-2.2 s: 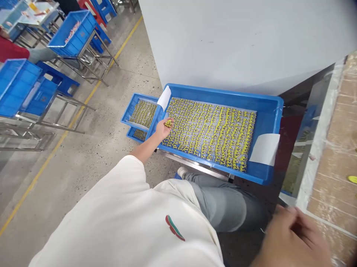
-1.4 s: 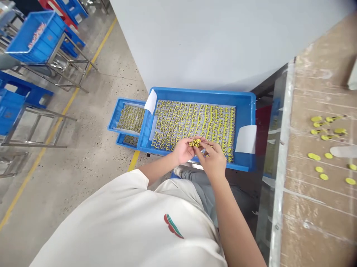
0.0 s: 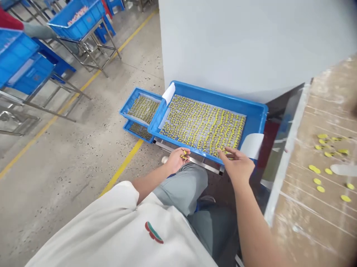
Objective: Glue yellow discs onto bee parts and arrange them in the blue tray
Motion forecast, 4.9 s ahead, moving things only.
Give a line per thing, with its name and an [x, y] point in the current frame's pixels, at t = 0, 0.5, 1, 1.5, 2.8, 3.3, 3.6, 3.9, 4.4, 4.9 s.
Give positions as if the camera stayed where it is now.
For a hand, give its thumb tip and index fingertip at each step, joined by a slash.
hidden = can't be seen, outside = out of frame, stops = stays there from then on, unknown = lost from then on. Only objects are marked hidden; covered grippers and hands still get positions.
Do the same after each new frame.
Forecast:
handful of yellow-and-black bee parts: [184, 156] [142, 145] [143, 131] [162, 121] hidden [151, 119] stops
left hand: [186, 153]/[188, 150] [144, 141]/[146, 140] [145, 128]/[147, 126] [163, 114]/[164, 114] unknown
right hand: [217, 148]/[223, 147] [170, 111]/[173, 111] [171, 113]/[172, 112] [162, 112]/[163, 110] [170, 114]/[172, 113] [169, 112]/[171, 111] [170, 112]/[172, 112] [166, 108]/[167, 108] [152, 118]/[151, 117] [151, 115]/[153, 116]

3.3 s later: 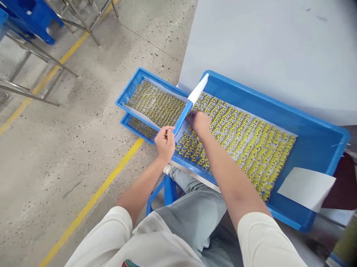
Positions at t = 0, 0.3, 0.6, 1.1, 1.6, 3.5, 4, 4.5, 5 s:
handful of yellow-and-black bee parts: [166, 136] [166, 136] [167, 133] [168, 135] [170, 135] [172, 129] [173, 126] hidden hidden
left hand: [169, 130]/[175, 129] [169, 129]/[174, 129] [161, 127]/[171, 128] [161, 127]/[175, 128] [163, 128]/[176, 128] [168, 127]/[172, 125] [174, 129]/[174, 120] [178, 130]/[180, 123] unknown
right hand: [188, 117]/[190, 115] [189, 117]/[190, 116] [189, 118]/[189, 116] [170, 139]/[167, 135] [170, 136]/[170, 134] [188, 117]/[189, 117] [190, 116]/[191, 115] [180, 132]/[179, 128] [190, 123]/[188, 121]

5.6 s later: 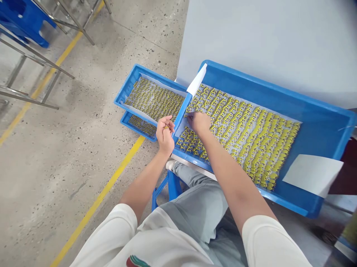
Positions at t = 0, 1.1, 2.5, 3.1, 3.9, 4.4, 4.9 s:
left hand: [169, 125]/[171, 118] [165, 126]/[173, 116] [167, 123]/[169, 116] [168, 122]/[170, 117] [179, 126]/[184, 124] [180, 130]/[189, 125] [176, 128]/[183, 125]
right hand: [190, 117]/[189, 117] [169, 129]/[169, 128] [186, 120]/[186, 114] [186, 117]/[186, 116] [191, 123]/[191, 120] [191, 126]/[191, 124] [190, 126]/[188, 123]

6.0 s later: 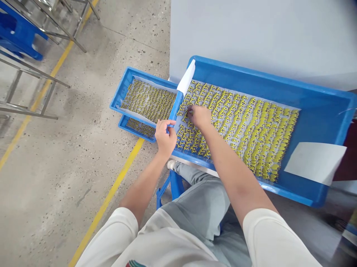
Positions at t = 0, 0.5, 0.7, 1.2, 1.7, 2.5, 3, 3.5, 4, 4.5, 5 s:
left hand: [169, 129]/[175, 125] [168, 128]/[175, 125] [169, 128]/[175, 125] [169, 128]/[175, 125] [169, 128]/[175, 125] [169, 128]/[175, 125] [169, 129]/[175, 125] [168, 128]/[174, 125] [182, 121]/[181, 117] [182, 118]/[181, 115] [180, 119]/[179, 119]
right hand: [191, 113]/[188, 109] [183, 121]/[182, 117] [183, 122]/[181, 118] [188, 119]/[186, 115] [188, 115]/[189, 112] [190, 110]/[191, 107] [191, 113]/[190, 108] [232, 148]/[232, 145] [241, 236]/[243, 227] [236, 240]/[233, 227] [230, 235]/[227, 222]

